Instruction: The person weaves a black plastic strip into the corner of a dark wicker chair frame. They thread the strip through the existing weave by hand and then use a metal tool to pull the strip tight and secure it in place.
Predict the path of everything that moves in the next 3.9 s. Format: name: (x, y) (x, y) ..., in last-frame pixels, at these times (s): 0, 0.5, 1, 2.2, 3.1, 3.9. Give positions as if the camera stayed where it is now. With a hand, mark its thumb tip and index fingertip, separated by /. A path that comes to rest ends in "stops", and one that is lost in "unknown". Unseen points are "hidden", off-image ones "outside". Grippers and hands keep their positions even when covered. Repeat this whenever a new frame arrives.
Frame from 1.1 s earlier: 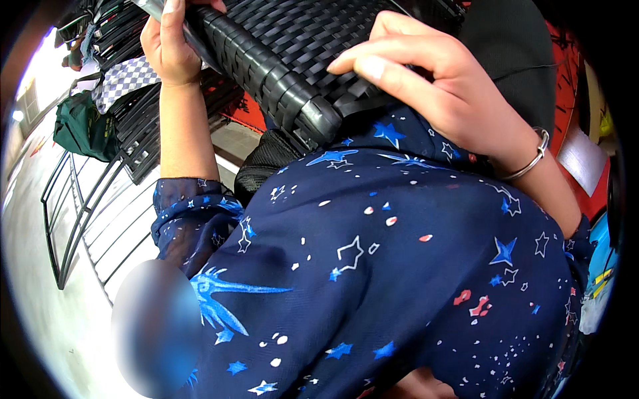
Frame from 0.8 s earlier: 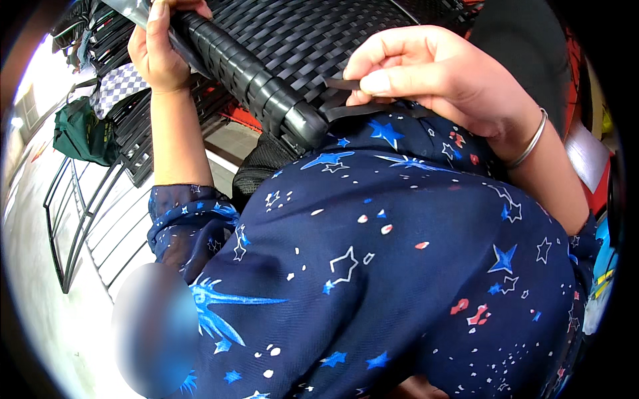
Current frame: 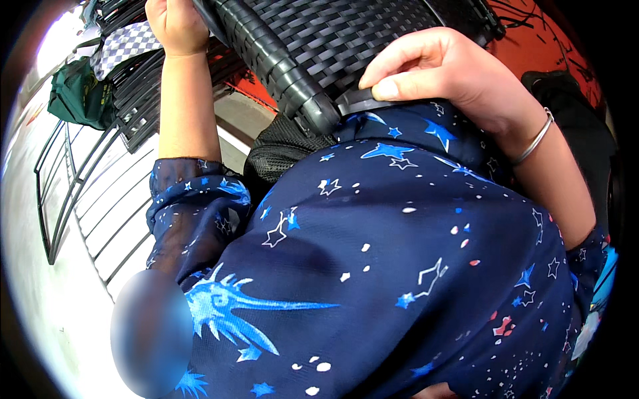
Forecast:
pointed metal weaving tool: (200, 8) (72, 53) (162, 174) (179, 97) (204, 85) (171, 132)
black plastic strip: (367, 99) (353, 95) (334, 80) stops
left hand: outside (47, 65)/(83, 15) (199, 170)/(217, 134) (173, 87)/(221, 92) (190, 81)/(228, 90) (192, 125)/(221, 113)
right hand: (377, 96)/(364, 89) (367, 90)/(357, 93) (348, 74)/(342, 77) (341, 72)/(336, 78) (343, 71)/(338, 73) (331, 67)/(313, 73)

